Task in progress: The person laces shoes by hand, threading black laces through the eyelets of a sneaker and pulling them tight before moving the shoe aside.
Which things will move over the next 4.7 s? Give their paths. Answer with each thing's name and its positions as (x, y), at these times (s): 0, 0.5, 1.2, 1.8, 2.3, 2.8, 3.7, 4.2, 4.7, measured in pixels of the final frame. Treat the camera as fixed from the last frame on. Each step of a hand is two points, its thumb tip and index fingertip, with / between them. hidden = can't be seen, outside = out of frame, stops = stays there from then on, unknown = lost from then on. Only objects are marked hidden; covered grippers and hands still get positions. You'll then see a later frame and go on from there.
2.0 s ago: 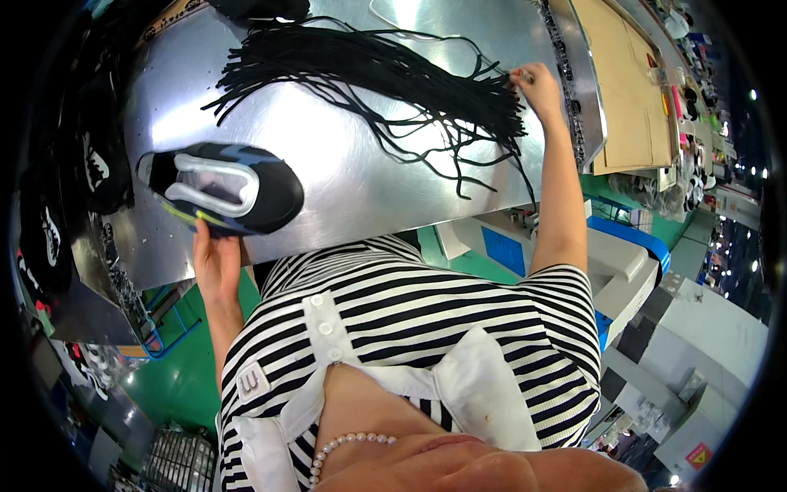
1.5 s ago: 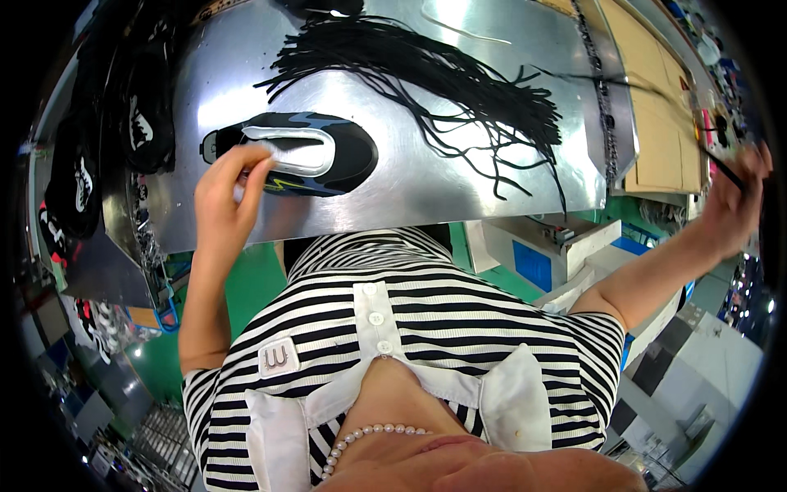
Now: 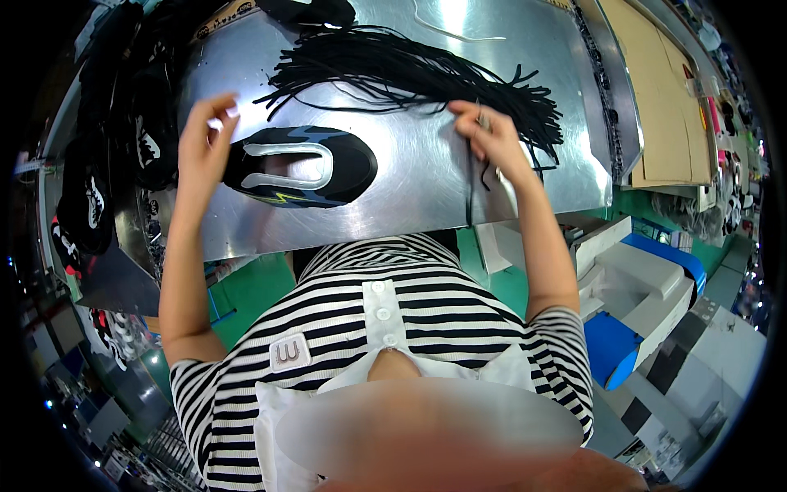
black and blue sneaker upper: (298, 166) (294, 178) (281, 157) (290, 162) (298, 193) (299, 160) (190, 137) (311, 168) (318, 163)
black shoelace: (470, 172) (378, 215) (340, 199) (342, 194) (351, 226) (342, 194) (334, 164) (381, 173) (386, 190)
small lacing awl: (482, 122) (386, 166) (351, 147) (340, 154) (363, 133) (386, 114) (420, 237) (368, 127) (364, 129)
left hand: (237, 122)/(232, 98) (273, 192)/(254, 182) (292, 151)/(319, 151) (308, 154)/(317, 152) (334, 184)/(328, 158) (290, 146)/(299, 157) (190, 111)/(189, 89) (310, 174)/(309, 160) (337, 162)/(327, 158)
right hand: (460, 125)/(453, 121) (356, 174)/(347, 166) (322, 156)/(324, 147) (334, 163)/(339, 149) (338, 164)/(342, 151) (353, 129)/(361, 105) (407, 246)/(411, 241) (339, 140)/(337, 134) (343, 136)/(348, 120)

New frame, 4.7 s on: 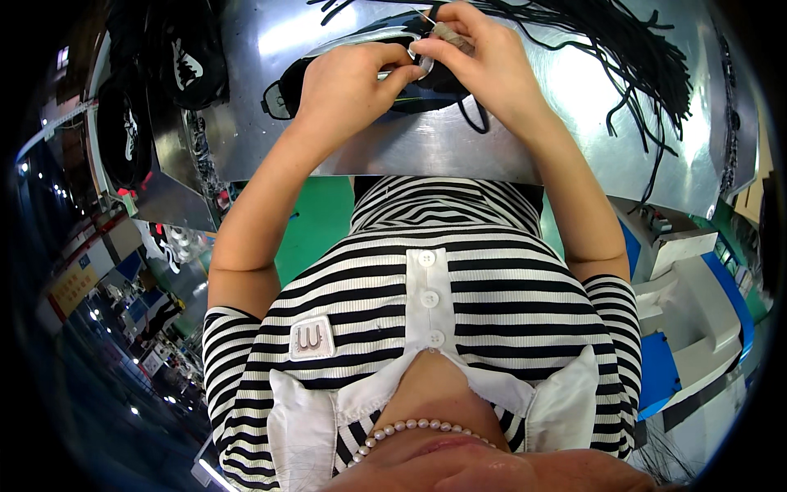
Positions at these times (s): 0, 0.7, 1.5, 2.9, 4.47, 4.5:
black and blue sneaker upper: (387, 74) (399, 67) (367, 71) (405, 44) (399, 53) (399, 54)
black shoelace: (475, 121) (435, 83) (434, 115) (256, 57) (437, 91) (437, 87)
small lacing awl: (453, 38) (447, 85) (493, 28) (545, 45) (464, 44) (466, 44)
left hand: (413, 74)/(402, 68) (417, 85)/(413, 71) (374, 84)/(389, 93) (170, 85)/(169, 85) (416, 43)/(414, 49) (416, 43)/(414, 49)
right hand: (423, 43)/(432, 24) (448, 90)/(458, 81) (440, 46)/(473, 21) (501, 44)/(521, 38) (437, 54)/(452, 24) (441, 53)/(454, 24)

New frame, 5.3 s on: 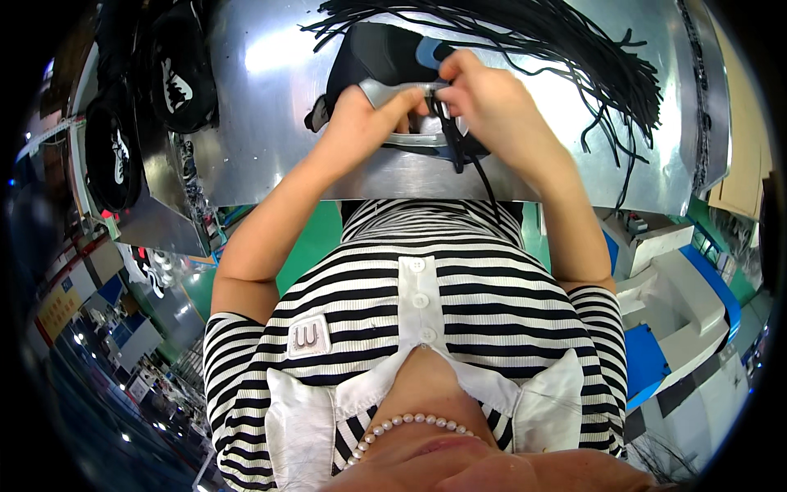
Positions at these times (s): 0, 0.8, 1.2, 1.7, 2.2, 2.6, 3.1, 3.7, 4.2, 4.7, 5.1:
black and blue sneaker upper: (403, 92) (395, 79) (397, 86) (401, 84) (399, 81) (406, 88) (396, 105) (381, 117) (382, 113) (383, 112) (395, 108)
black shoelace: (451, 138) (363, 64) (423, 92) (420, 91) (423, 89) (431, 96) (418, 131) (412, 121) (411, 121) (411, 124) (397, 120)
small lacing awl: hidden hidden (431, 105) (441, 116) (438, 115) (436, 116) (435, 116) (431, 82) (439, 103) (425, 106) (446, 101)
left hand: (417, 92)/(420, 111) (247, 106)/(245, 85) (407, 110)/(398, 90) (410, 110)/(402, 96) (410, 113)/(405, 96) (416, 123)/(414, 109) (395, 151)/(400, 142) (389, 123)/(366, 85) (389, 112)/(370, 94) (380, 114)/(368, 92) (382, 118)/(374, 94)
right hand: (450, 90)/(452, 76) (453, 51)/(458, 41) (449, 106)/(448, 86) (438, 121)/(442, 111) (438, 119)/(445, 106) (432, 127)/(448, 103) (417, 127)/(409, 114) (398, 91)/(396, 87) (420, 107)/(427, 95) (412, 110)/(418, 95) (398, 106)/(403, 81)

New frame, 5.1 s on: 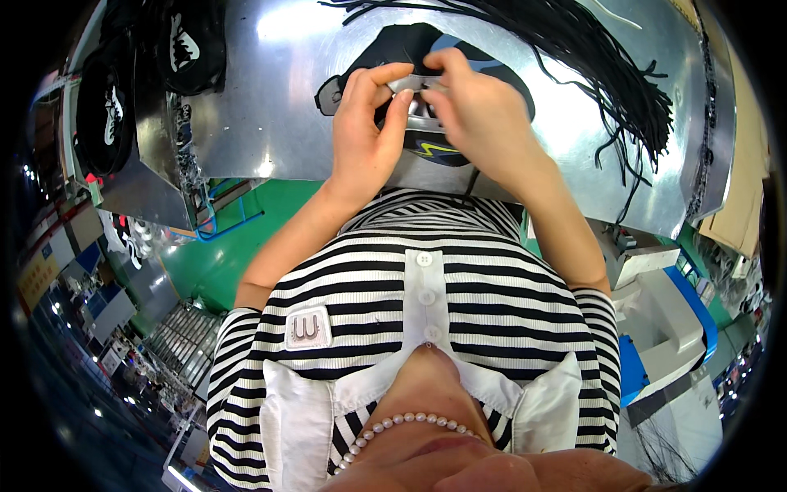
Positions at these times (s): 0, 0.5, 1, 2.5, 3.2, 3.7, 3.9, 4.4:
black and blue sneaker upper: (424, 96) (429, 91) (412, 53) (418, 67) (420, 67) (425, 74) (425, 76) (415, 85)
black shoelace: (424, 108) (438, 89) (446, 96) (452, 65) (447, 66) (455, 83) (462, 116) (442, 109)
small lacing awl: (478, 98) (500, 97) (456, 202) (492, 63) (470, 102) (473, 91) (474, 86) (477, 73)
left hand: (409, 104)/(405, 78) (391, 69)/(383, 37) (418, 75)/(413, 58) (435, 90)/(420, 71) (445, 96)/(427, 84) (438, 109)/(431, 101) (440, 120)/(437, 108) (431, 114)/(432, 102)
right hand: (430, 94)/(439, 70) (474, 108)/(491, 95) (468, 201)/(455, 184) (461, 67)/(476, 50) (464, 104)/(474, 103) (512, 126)/(524, 112) (499, 91)/(482, 66) (440, 84)/(446, 75)

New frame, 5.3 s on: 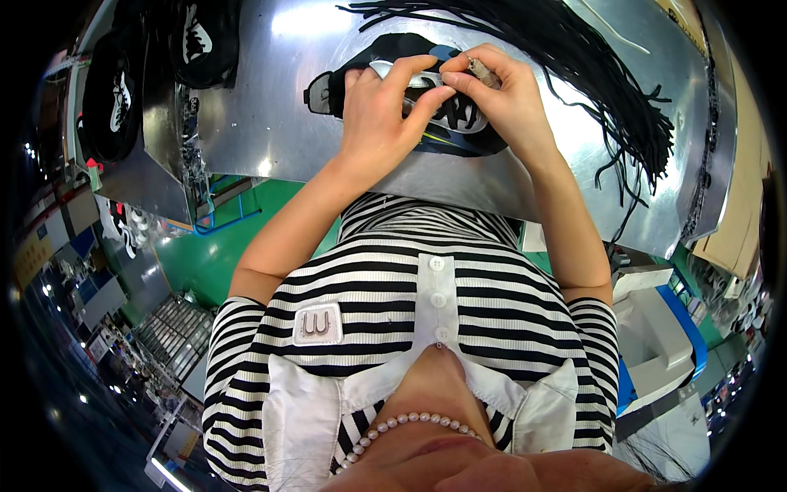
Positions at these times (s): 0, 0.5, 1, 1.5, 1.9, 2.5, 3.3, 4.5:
black and blue sneaker upper: (418, 96) (420, 102) (430, 105) (431, 95) (432, 101) (436, 102) (429, 99) (422, 102)
black shoelace: (453, 108) (448, 115) (442, 120) (449, 99) (442, 100) (444, 98) (442, 98) (438, 92)
small lacing awl: (483, 74) (479, 104) (487, 97) (495, 90) (482, 113) (482, 107) (478, 150) (482, 101)
left hand: (440, 94)/(431, 67) (439, 100)/(430, 73) (437, 110)/(448, 76) (434, 87)/(423, 46) (428, 83)/(442, 73) (427, 73)/(440, 70) (416, 111)/(413, 64) (420, 125)/(413, 101)
right hand: (448, 78)/(447, 75) (469, 108)/(474, 103) (451, 97)/(463, 77) (474, 84)/(482, 73) (465, 110)/(455, 86) (455, 108)/(450, 93) (452, 148)/(451, 141) (451, 91)/(461, 83)

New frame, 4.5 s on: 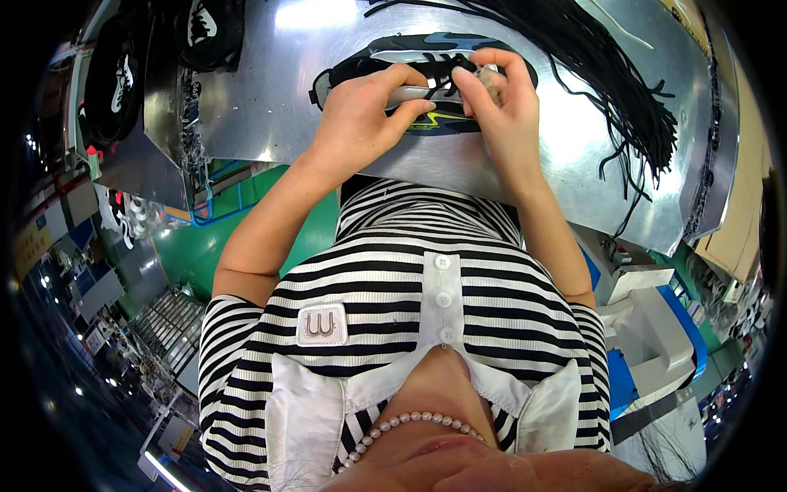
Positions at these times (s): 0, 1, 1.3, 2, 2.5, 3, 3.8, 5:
black and blue sneaker upper: (428, 84) (438, 97) (438, 101) (446, 98) (451, 92) (462, 79) (499, 84) (522, 111)
black shoelace: (444, 74) (467, 97) (466, 100) (464, 103) (475, 95) (469, 76) (499, 81) (516, 112)
small lacing awl: (488, 84) (509, 90) (517, 76) (490, 78) (522, 82) (472, 105) (580, 59) hidden
left hand: (425, 107)/(418, 83) (435, 125)/(440, 106) (419, 147)/(377, 133) (443, 69)/(433, 88) (450, 63)/(445, 83) (458, 53)/(437, 68) (477, 19)/outside (502, 96)/(496, 82)
right hand: (458, 72)/(468, 66) (503, 98)/(505, 84) (497, 70)/(503, 63) (464, 81)/(469, 76) (495, 81)/(496, 77) (462, 109)/(466, 103) (547, 56)/(567, 58) (586, 87)/(550, 54)

